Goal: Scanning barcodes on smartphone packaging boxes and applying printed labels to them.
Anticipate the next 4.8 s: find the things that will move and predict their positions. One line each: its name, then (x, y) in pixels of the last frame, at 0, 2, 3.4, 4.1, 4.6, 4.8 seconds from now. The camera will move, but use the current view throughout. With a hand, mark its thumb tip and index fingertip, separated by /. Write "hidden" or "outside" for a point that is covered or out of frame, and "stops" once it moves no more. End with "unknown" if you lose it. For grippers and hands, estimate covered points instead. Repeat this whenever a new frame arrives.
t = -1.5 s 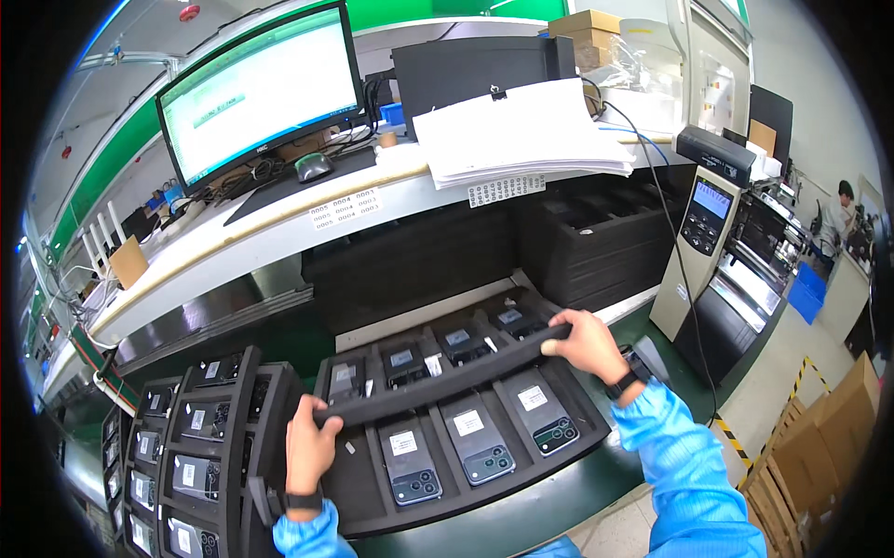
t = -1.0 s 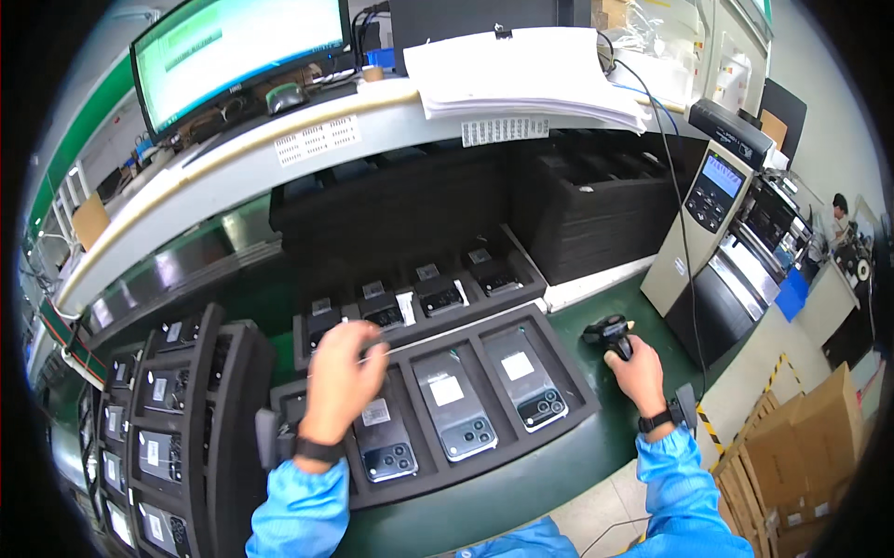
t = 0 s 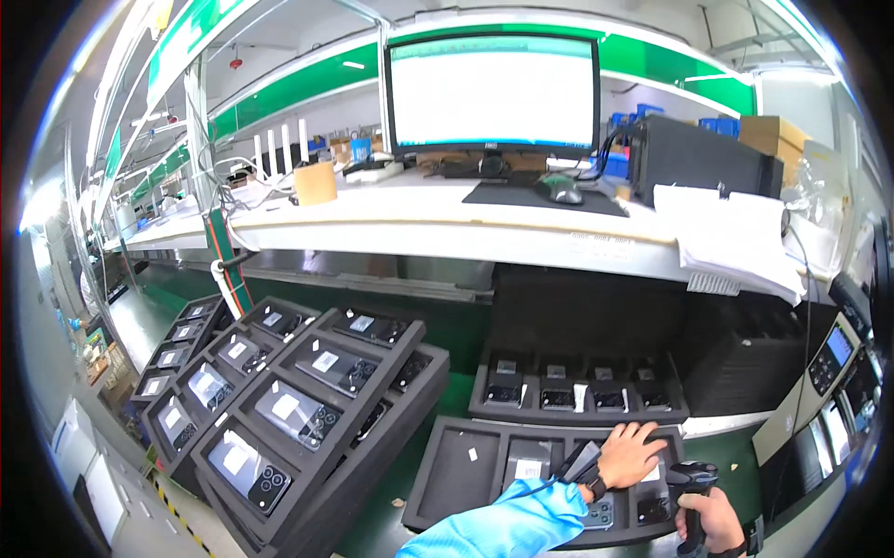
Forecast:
black handheld barcode scanner: (691, 495) hidden (716, 480) stops
white printed label: hidden hidden (839, 413) (847, 403) (665, 494) (666, 491)
left hand: (652, 460)/(661, 442) (657, 461)/(659, 423) (625, 467)/(645, 427) (627, 469)/(648, 428) stops

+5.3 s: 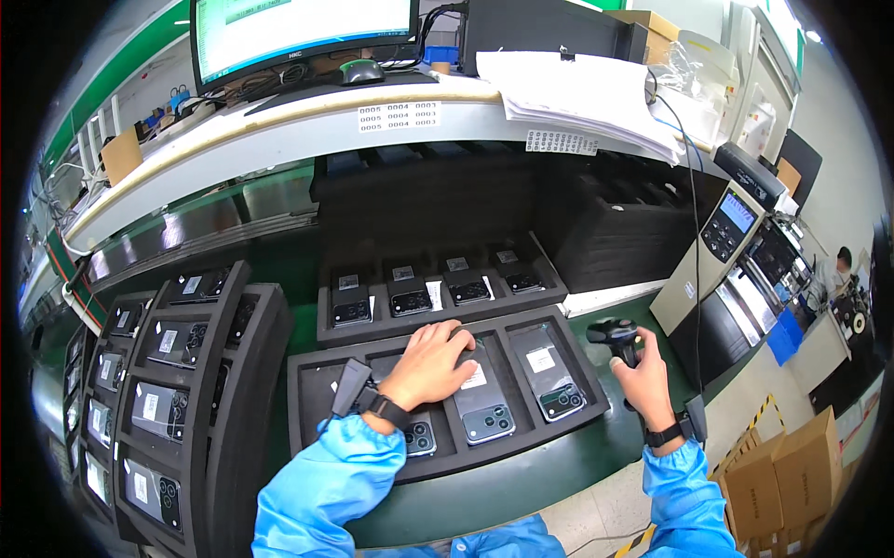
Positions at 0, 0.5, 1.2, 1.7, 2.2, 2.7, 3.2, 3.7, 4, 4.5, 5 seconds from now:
black handheld barcode scanner: (620, 342) (532, 389) (621, 351) (618, 348) (617, 349) (618, 350) (618, 348) (622, 363) stops
white printed label: hidden hidden hidden hidden hidden hidden hidden (751, 281) (748, 282) (741, 302) (505, 400)
left hand: (473, 364)/(470, 345) (473, 363)/(485, 338) (496, 346)/(484, 331) (496, 340)/(481, 326) (493, 340)/(479, 327) (491, 340)/(476, 327) (491, 342)/(476, 327) (463, 345)/(453, 326) (461, 344)/(452, 325) (461, 344)/(454, 328) (474, 349)/(466, 332)
right hand: (615, 365)/(633, 330) (526, 418)/(539, 359) (621, 364)/(633, 327) (615, 353)/(627, 326) (612, 353)/(627, 326) (611, 353)/(626, 327) (620, 357)/(628, 323) (732, 297)/(723, 295) (739, 268)/(727, 269) (724, 303)/(715, 309) (520, 418)/(532, 436)

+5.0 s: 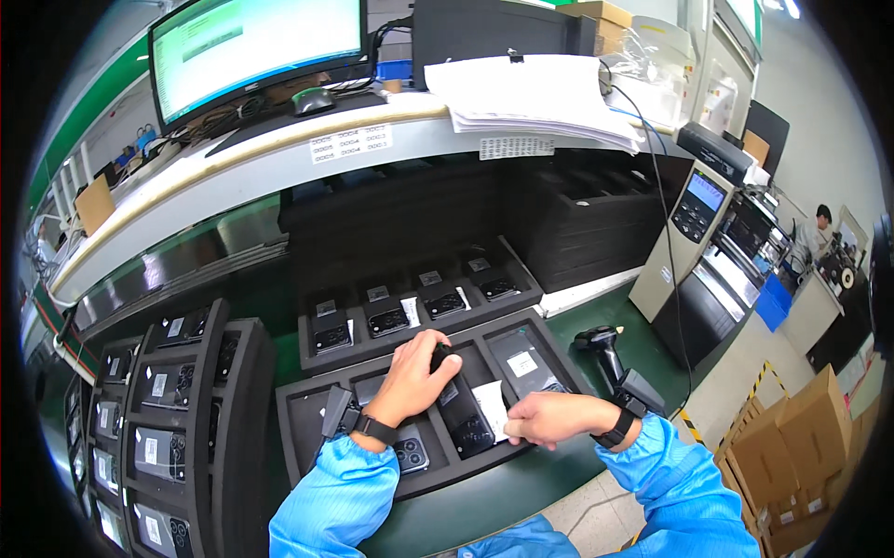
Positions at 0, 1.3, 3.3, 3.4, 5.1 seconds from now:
black handheld barcode scanner: (605, 353) (458, 426) (592, 348) stops
left hand: (455, 361)/(445, 344) (392, 378)/(397, 373) (354, 363)/(356, 363) (354, 363)/(357, 363) unknown
right hand: (509, 424)/(524, 439) (447, 448)/(442, 434) (585, 361)/(596, 355) stops

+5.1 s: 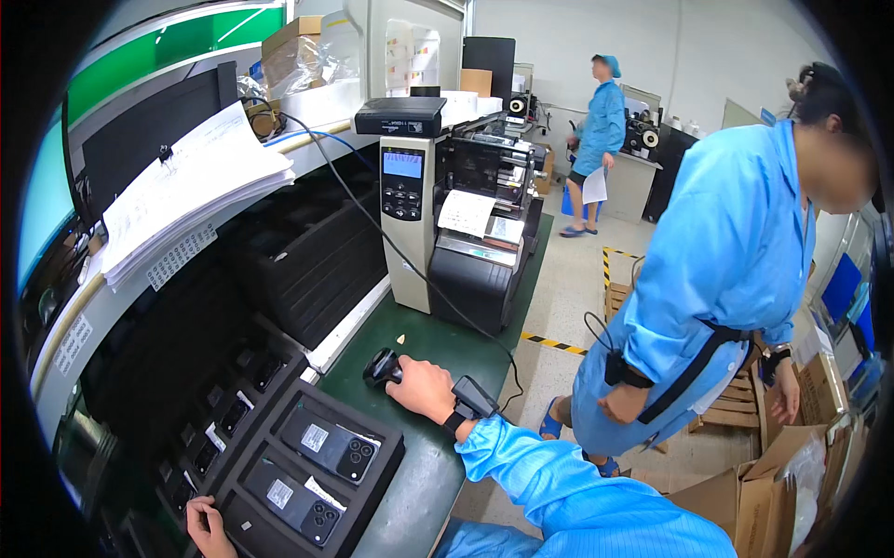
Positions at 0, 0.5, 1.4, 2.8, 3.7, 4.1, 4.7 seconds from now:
black foam tray with three phones: (291, 498) (291, 498) (291, 498) (291, 498) (286, 520) (287, 521) (198, 420)
wrapped smartphone with white sticker: hidden (237, 536) (253, 555) (283, 556) (268, 553) stops
white printed label: (465, 213) (465, 213) (467, 213) (294, 550) stops
right hand: (392, 385)/(404, 373) (390, 385)/(403, 371) (442, 220)/(439, 223) (385, 432)/(384, 415) (381, 453)/(387, 419) (386, 445)/(380, 426) (291, 336)/(284, 325)

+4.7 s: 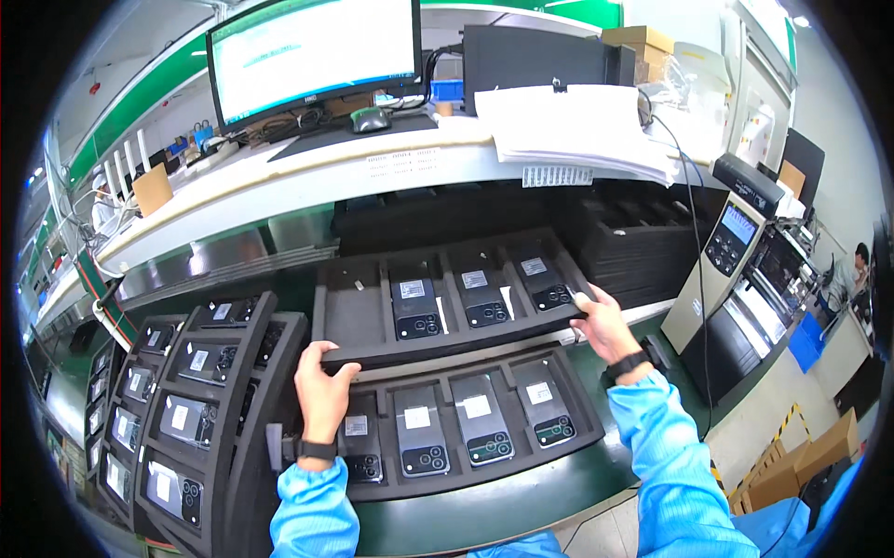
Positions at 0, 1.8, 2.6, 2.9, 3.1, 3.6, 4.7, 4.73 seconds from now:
right hand: (577, 295)/(572, 284) (576, 498)/(587, 482) outside outside outside outside stops

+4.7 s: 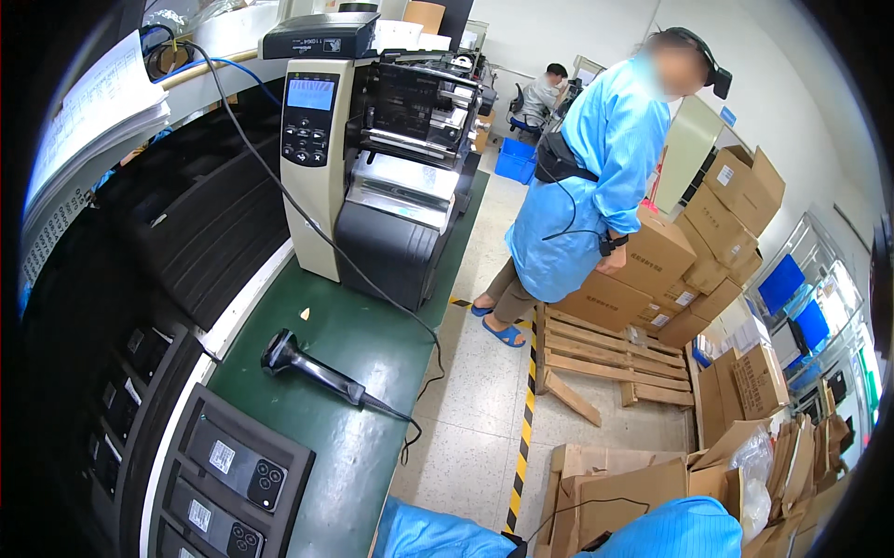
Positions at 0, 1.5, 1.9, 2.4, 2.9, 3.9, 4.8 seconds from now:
left hand: outside (343, 555)/(328, 546) (339, 546)/(325, 536) (340, 545)/(325, 536) (340, 544)/(326, 535) outside/(331, 551) outside/(331, 555)
right hand: (520, 544)/(525, 549) (351, 449)/(345, 442) (351, 451)/(347, 445) (352, 451)/(347, 445) (350, 451)/(346, 446) (335, 442)/(333, 437) (329, 437)/(327, 434)

